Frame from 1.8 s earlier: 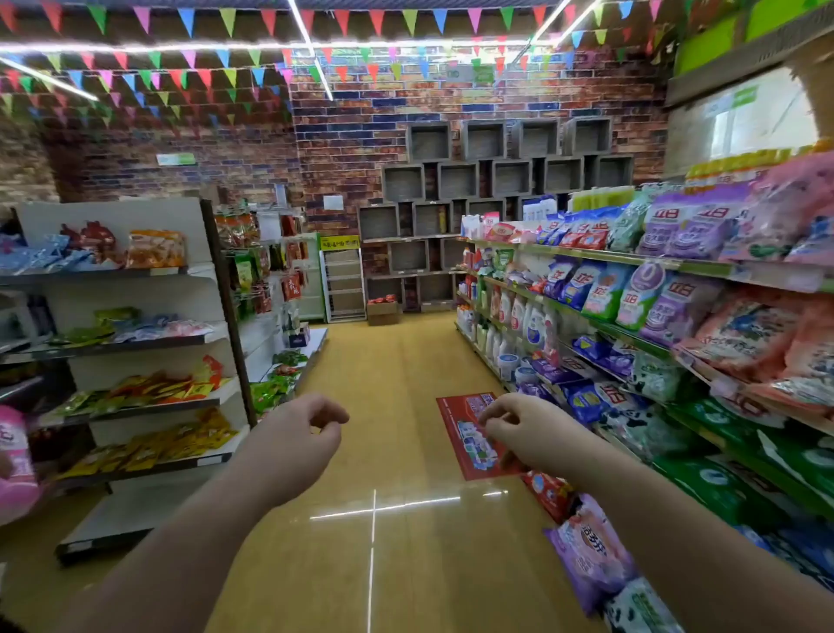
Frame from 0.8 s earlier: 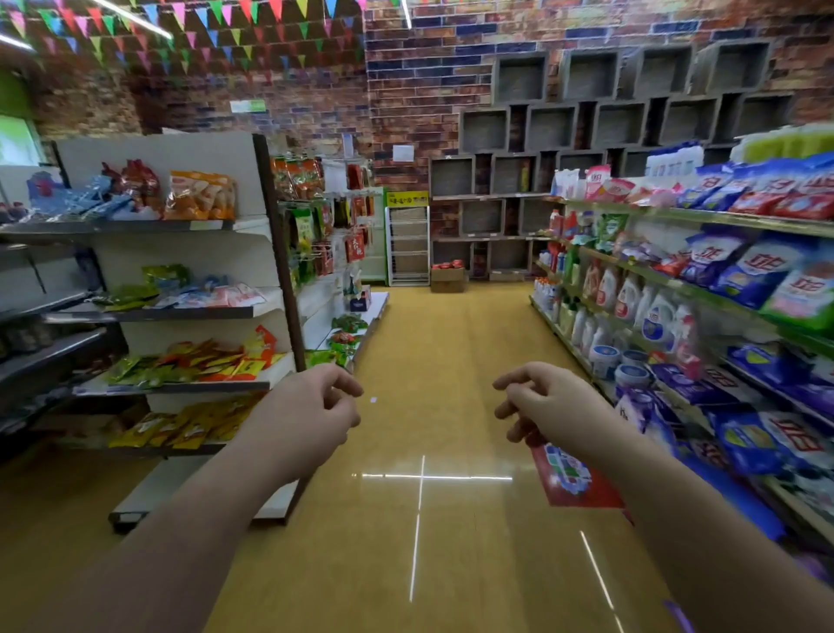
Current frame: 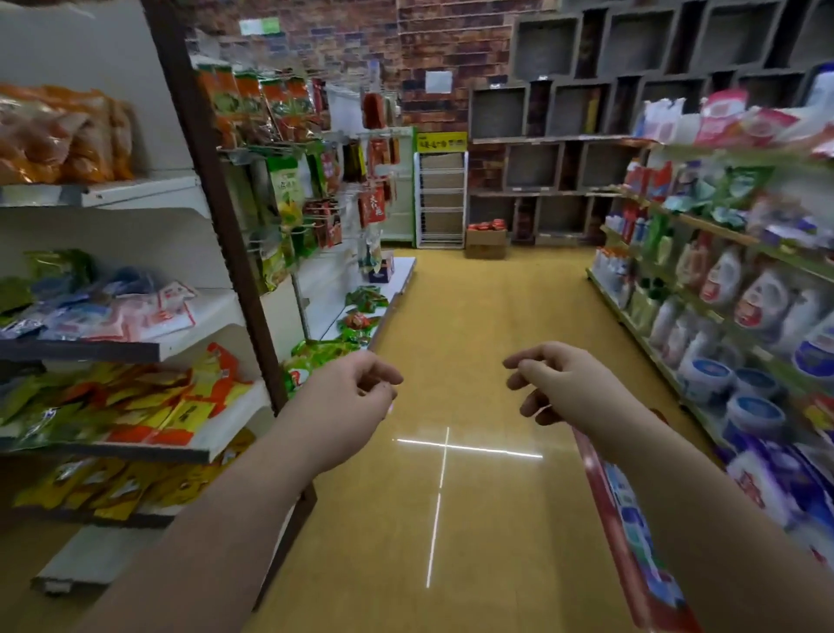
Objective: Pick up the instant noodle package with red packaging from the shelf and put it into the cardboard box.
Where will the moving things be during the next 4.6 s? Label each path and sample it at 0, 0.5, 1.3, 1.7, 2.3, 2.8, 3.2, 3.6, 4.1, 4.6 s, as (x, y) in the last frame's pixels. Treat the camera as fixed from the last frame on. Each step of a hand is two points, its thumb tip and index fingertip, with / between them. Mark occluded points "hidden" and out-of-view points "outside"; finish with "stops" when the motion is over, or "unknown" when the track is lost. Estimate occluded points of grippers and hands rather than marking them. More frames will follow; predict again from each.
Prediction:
red instant noodle packet: hidden hidden hidden (361, 319) (361, 319) (361, 317) (358, 324) (372, 302) (410, 232) (431, 193)
left hand: (392, 378)/(408, 375) (373, 255)/(381, 255) (387, 215)/(392, 215) (383, 218)/(387, 218) (378, 246)/(382, 244) (369, 307)/(356, 309) (365, 317)/(355, 322) (378, 295)/(373, 296) (415, 225)/(410, 229) (434, 188)/(430, 190)
right hand: (525, 362)/(504, 364) (428, 252)/(420, 252) (413, 215)/(408, 216) (399, 213)/(395, 214) (388, 234)/(386, 235) (374, 293)/(372, 295) (375, 299)/(372, 300) (386, 282)/(384, 284) (423, 218)/(424, 219) (435, 187)/(439, 189)

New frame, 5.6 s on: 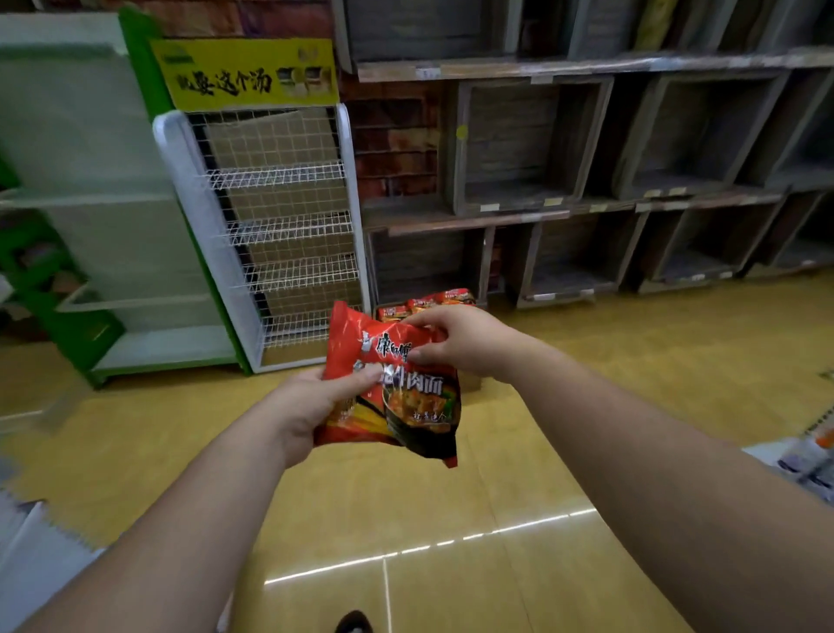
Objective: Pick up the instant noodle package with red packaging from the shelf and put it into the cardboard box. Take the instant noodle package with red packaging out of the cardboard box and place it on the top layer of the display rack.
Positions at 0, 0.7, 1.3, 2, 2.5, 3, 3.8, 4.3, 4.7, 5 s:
red instant noodle packet: (391, 385) (372, 225) (398, 243) (404, 305) (400, 303) (397, 264) (336, 108) (240, 123) (216, 141) (214, 142)
red instant noodle packet: hidden hidden (419, 268) (429, 313) (427, 317) (423, 273) (362, 106) (262, 120) (238, 134) (237, 134)
left hand: (389, 376)/(377, 376) (372, 212)/(367, 224) (394, 239)/(394, 244) (399, 302)/(398, 307) (396, 300)/(395, 305) (393, 265)/(393, 270) (325, 112)/(328, 121) (226, 124)/(230, 127) (198, 143)/(205, 149) (199, 146)/(193, 147)
right hand: (404, 351)/(401, 317) (389, 222)/(399, 220) (419, 237)/(424, 250) (426, 310)/(437, 309) (423, 319)/(436, 320) (421, 273)/(431, 275) (361, 117)/(360, 117) (264, 127)/(267, 124) (247, 140)/(254, 138) (252, 138)/(258, 138)

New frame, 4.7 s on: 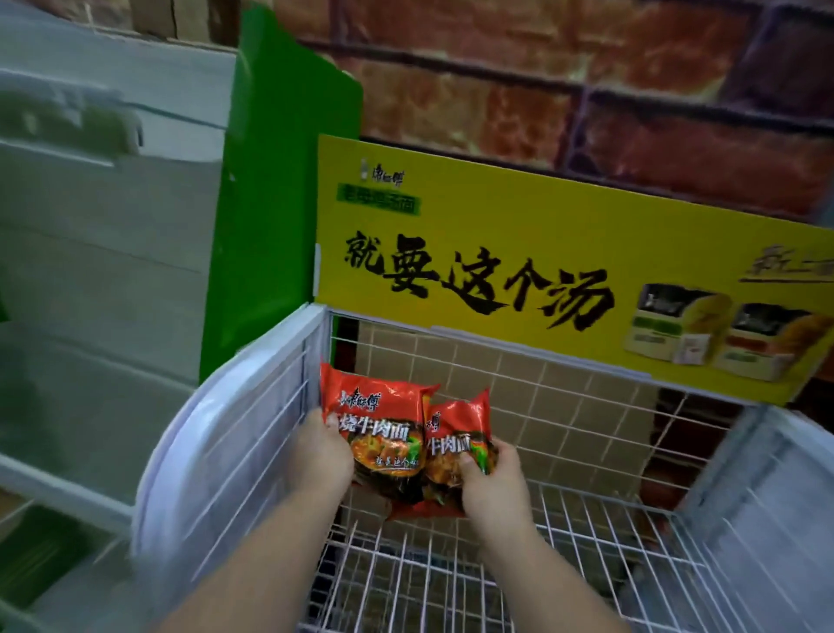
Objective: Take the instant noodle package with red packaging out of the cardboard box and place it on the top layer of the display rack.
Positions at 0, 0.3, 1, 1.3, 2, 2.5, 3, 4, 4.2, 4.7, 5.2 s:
red instant noodle packet: (375, 433) (369, 434) (347, 441) (354, 435) (360, 430) (364, 427) (368, 436) stops
red instant noodle packet: (453, 450) (448, 440) (456, 450) (459, 445) (464, 452) (466, 453) (501, 476) stops
left hand: (326, 407)/(337, 422) (326, 414)/(311, 401) (417, 474)/(386, 446) (420, 464)/(399, 453) unknown
right hand: (466, 449)/(480, 433) (478, 439)/(491, 428) (502, 457)/(491, 443) (501, 450)/(496, 444) (507, 474)/(502, 463) (490, 479)/(514, 438) (668, 584)/(651, 551) outside outside outside outside

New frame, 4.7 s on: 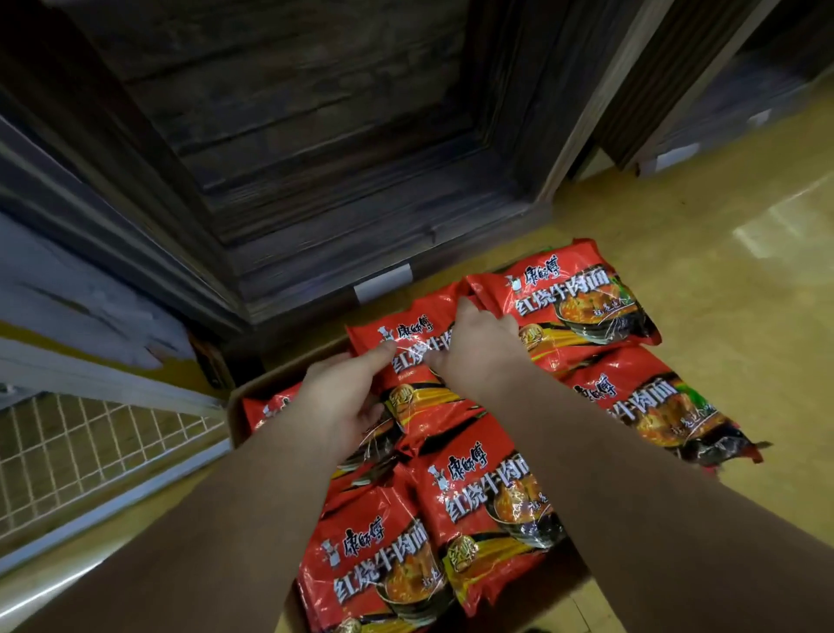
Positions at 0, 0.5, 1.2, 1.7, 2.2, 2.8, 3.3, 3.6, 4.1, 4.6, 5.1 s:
red instant noodle packet: (420, 365) (409, 382) (267, 396) (235, 401) (209, 225) hidden hidden hidden hidden hidden hidden
red instant noodle packet: (493, 502) (493, 502) (332, 474) (329, 467) (502, 284) hidden hidden hidden hidden hidden hidden
left hand: (402, 344)/(389, 350) (418, 368)/(403, 358) (279, 372)/(272, 356) (255, 375)/(253, 358) (289, 195)/(273, 182) unknown
right hand: (423, 348)/(462, 302) (455, 372)/(455, 334) (367, 435)/(393, 421) (362, 440)/(377, 439) (516, 302)/(530, 276) unknown

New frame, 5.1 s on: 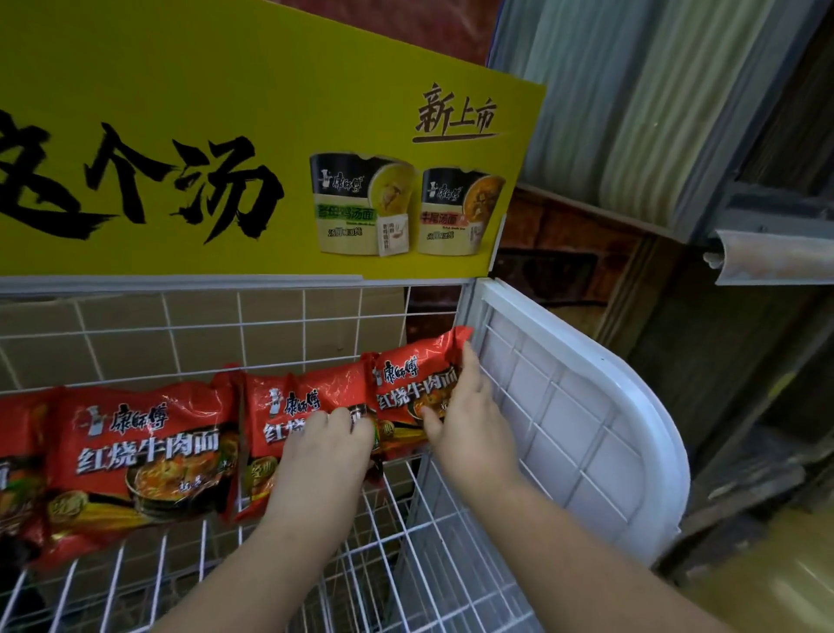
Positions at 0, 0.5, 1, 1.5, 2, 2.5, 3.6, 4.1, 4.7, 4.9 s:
red instant noodle packet: (417, 392) (414, 395) (422, 399) (430, 408) stops
left hand: (362, 454)/(370, 424) (337, 468)/(367, 427) (384, 459)/(384, 443) outside outside outside outside outside outside outside
right hand: (423, 400)/(470, 332) (419, 437)/(427, 349) (424, 458)/(435, 372) outside outside outside outside outside outside outside

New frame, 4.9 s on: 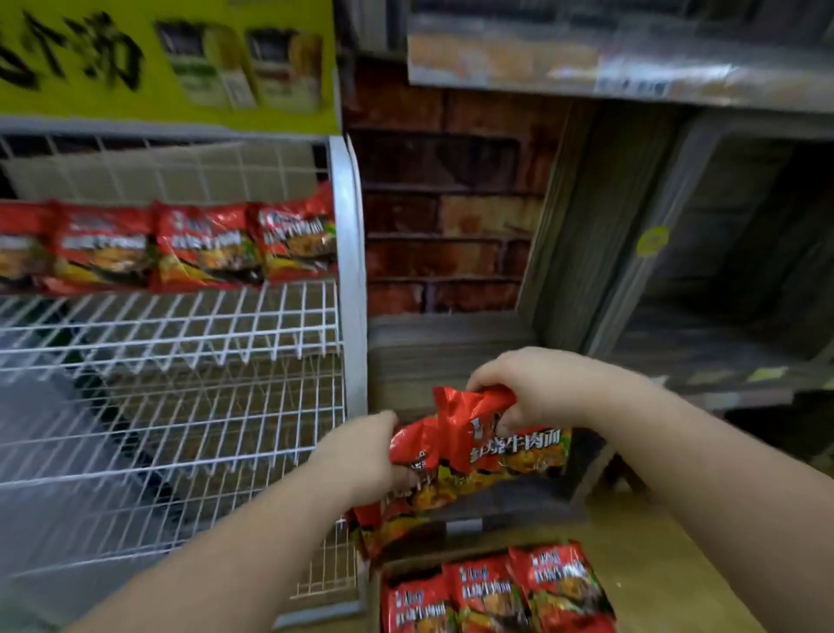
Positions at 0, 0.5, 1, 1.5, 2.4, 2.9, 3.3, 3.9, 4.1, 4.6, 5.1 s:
red instant noodle packet: (407, 480) (196, 335) (13, 263) outside (0, 273) (0, 273) (0, 273) hidden hidden hidden hidden
red instant noodle packet: (502, 441) (279, 277) (69, 195) (26, 245) (37, 243) (53, 239) (71, 267) hidden hidden hidden hidden
left hand: (423, 478)/(399, 443) (233, 290)/(239, 256) outside outside (50, 295)/(49, 209) (103, 283)/(99, 248) (192, 357)/(181, 345) (382, 520)/(387, 497) (408, 568)/(413, 546) outside/(432, 615) outside/(450, 598)
right hand: (498, 431)/(462, 393) (292, 274)/(258, 235) (99, 198)/(105, 166) (53, 238)/(43, 210) (104, 288)/(75, 208) (114, 278)/(123, 230) (236, 368)/(240, 355) (410, 511)/(409, 494) (448, 577)/(446, 562) outside outside/(466, 623)

